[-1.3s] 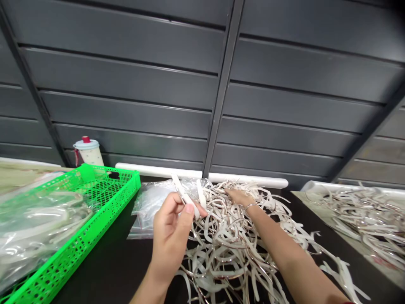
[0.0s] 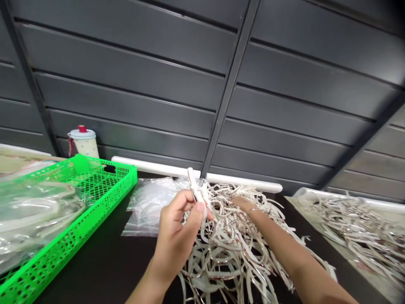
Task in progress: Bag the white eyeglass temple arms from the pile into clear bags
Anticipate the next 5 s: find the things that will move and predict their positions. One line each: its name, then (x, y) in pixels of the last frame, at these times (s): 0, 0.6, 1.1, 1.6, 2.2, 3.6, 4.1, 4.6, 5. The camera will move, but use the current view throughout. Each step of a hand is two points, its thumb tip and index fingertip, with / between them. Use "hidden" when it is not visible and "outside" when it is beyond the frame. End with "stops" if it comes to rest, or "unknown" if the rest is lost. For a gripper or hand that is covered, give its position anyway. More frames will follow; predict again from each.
bunch of white temple arms: (199, 194) (213, 197) (213, 198) (215, 196) (209, 191) (212, 216) (214, 214) (204, 198) (201, 190)
left hand: (202, 202)/(207, 215) (216, 204)/(219, 218) (217, 203)/(218, 215) (216, 199)/(218, 209) (210, 190)/(209, 194) (207, 203)/(224, 206) (204, 195)/(204, 219) (205, 187)/(209, 193) (212, 193)/(206, 203)
right hand: (227, 206)/(226, 203) (252, 194)/(254, 195) (238, 205)/(237, 211) (218, 220)/(213, 222) (215, 220)/(210, 222) (233, 234)/(227, 239) (266, 218)/(259, 223) (269, 225)/(266, 229) (251, 208)/(245, 210)

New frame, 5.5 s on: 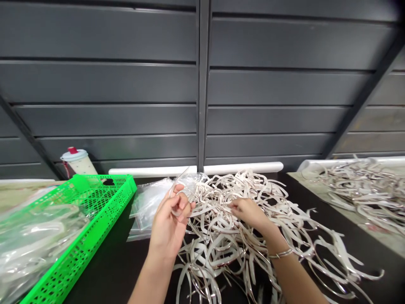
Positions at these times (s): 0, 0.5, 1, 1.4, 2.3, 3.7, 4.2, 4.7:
bunch of white temple arms: (177, 193) (207, 207) (214, 196) (204, 190) (209, 193) (201, 190) (208, 193) (224, 198)
left hand: (183, 196)/(183, 188) (206, 202)/(204, 191) (213, 206)/(219, 213) (203, 197)/(209, 204) (214, 205)/(214, 205) (204, 199)/(201, 202) (212, 212)/(208, 213) (228, 219)/(225, 219)
right hand: (232, 208)/(230, 211) (231, 212)/(227, 221) (234, 195)/(228, 199) (232, 207)/(237, 211) (230, 214)/(225, 204) (251, 196)/(252, 204) unknown

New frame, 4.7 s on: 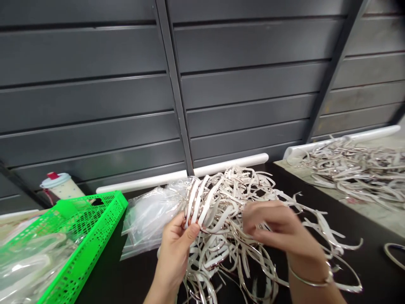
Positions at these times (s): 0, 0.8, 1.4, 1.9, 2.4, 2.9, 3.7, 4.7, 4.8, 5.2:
bunch of white temple arms: (198, 203) (215, 211) (204, 208) (173, 208) (168, 206) (181, 204) (196, 210) (165, 209) (151, 208) (149, 205)
white temple arm: hidden hidden hidden hidden hidden (234, 224) (231, 217) (229, 187) (235, 186) (221, 212)
left hand: (201, 223)/(202, 222) (215, 232)/(205, 246) (213, 223)/(214, 212) (176, 205)/(181, 209) (174, 206)/(176, 203) (188, 208)/(193, 206) (213, 226)/(209, 220) (182, 218)/(181, 214) (173, 216)/(171, 213) (165, 216)/(168, 210)
right hand: (245, 229)/(240, 233) (209, 238)/(206, 234) (204, 230)/(212, 244) (231, 188)/(228, 189) (218, 199)/(218, 202) (227, 200)/(227, 200) (231, 196)/(229, 191) (224, 204)/(222, 208) (220, 206)/(218, 206) (228, 205)/(213, 207)

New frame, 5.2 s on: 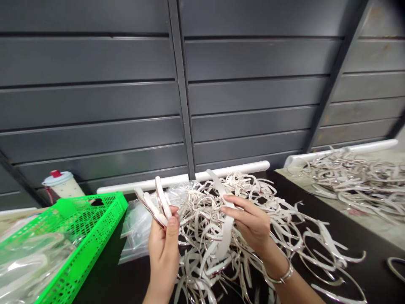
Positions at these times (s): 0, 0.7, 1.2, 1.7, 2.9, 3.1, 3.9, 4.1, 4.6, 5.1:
bunch of white temple arms: (157, 205) (184, 204) (179, 205) (212, 209) (175, 199) (178, 200) (186, 205) (190, 206) (188, 213) (182, 210)
white temple arm: (228, 215) (211, 205) (211, 218) hidden hidden hidden hidden hidden hidden hidden
white temple arm: hidden hidden hidden hidden (233, 196) (231, 194) (215, 224) (219, 219) (217, 221) (220, 231)
left hand: (173, 217)/(175, 211) (188, 211)/(195, 203) (181, 205)/(185, 201) (213, 221)/(218, 224) (182, 211)/(186, 204) (184, 212)/(188, 205) (200, 217)/(192, 206) (203, 223)/(195, 212) (196, 218)/(194, 211) (196, 219)/(190, 216)
right hand: (234, 209)/(220, 210) (218, 221)/(219, 228) (232, 210)/(223, 212) (215, 242)/(212, 256) (233, 196)/(232, 198) (236, 192)/(236, 199) (220, 223)/(211, 231) (220, 220)/(214, 214) (236, 206)/(236, 209) (242, 227)/(241, 231)

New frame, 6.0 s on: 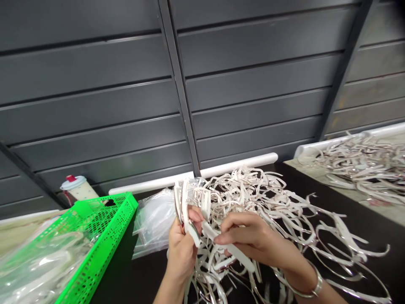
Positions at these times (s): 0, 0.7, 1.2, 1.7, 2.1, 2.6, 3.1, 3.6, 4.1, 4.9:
bunch of white temple arms: (187, 211) (190, 206) (177, 205) (211, 212) (265, 191) (306, 193) (291, 191) (238, 202) (235, 204) (224, 223)
clear zip bag: hidden hidden hidden hidden hidden (160, 212) (160, 213) (201, 211) (211, 213) (214, 275)
white temple arm: (229, 247) (215, 212) hidden hidden hidden hidden hidden hidden hidden hidden
left hand: (201, 220)/(198, 221) (181, 216)/(200, 205) (191, 212)/(193, 212) (227, 230)/(227, 226) (191, 211)/(191, 206) (164, 221)/(160, 218) (148, 200)/(154, 205) (189, 212)/(190, 217) (201, 212)/(204, 220) (215, 235)/(213, 253)
right hand: (226, 241)/(215, 249) (229, 208)/(227, 210) (213, 210)/(218, 200) (213, 256)/(209, 253) (242, 205)/(247, 221) (286, 185)/(281, 194) (264, 191)/(262, 201) (217, 208)/(215, 212) (216, 214)/(219, 221) (208, 260)/(212, 259)

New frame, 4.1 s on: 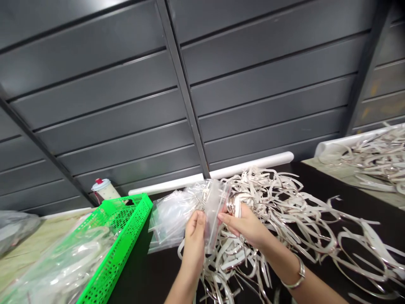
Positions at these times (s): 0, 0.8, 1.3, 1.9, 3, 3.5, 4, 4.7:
bunch of white temple arms: (237, 205) (226, 223) (228, 218) (242, 215) (247, 244) (231, 240) (226, 244) (218, 251)
clear zip bag: (214, 213) (216, 270) (211, 255) (213, 245) (210, 244) (231, 245) (227, 265) (215, 239)
left hand: (205, 212)/(208, 220) (217, 234)/(216, 251) (209, 234)/(205, 251) (199, 236)/(207, 216) (200, 226)/(205, 221) (249, 271)/(260, 259) (217, 242)/(223, 251) (188, 220)/(186, 234)
right hand: (217, 214)/(221, 221) (211, 256)/(214, 256) (212, 242)/(217, 244) (220, 226)/(212, 224) (218, 259)/(204, 253) unknown

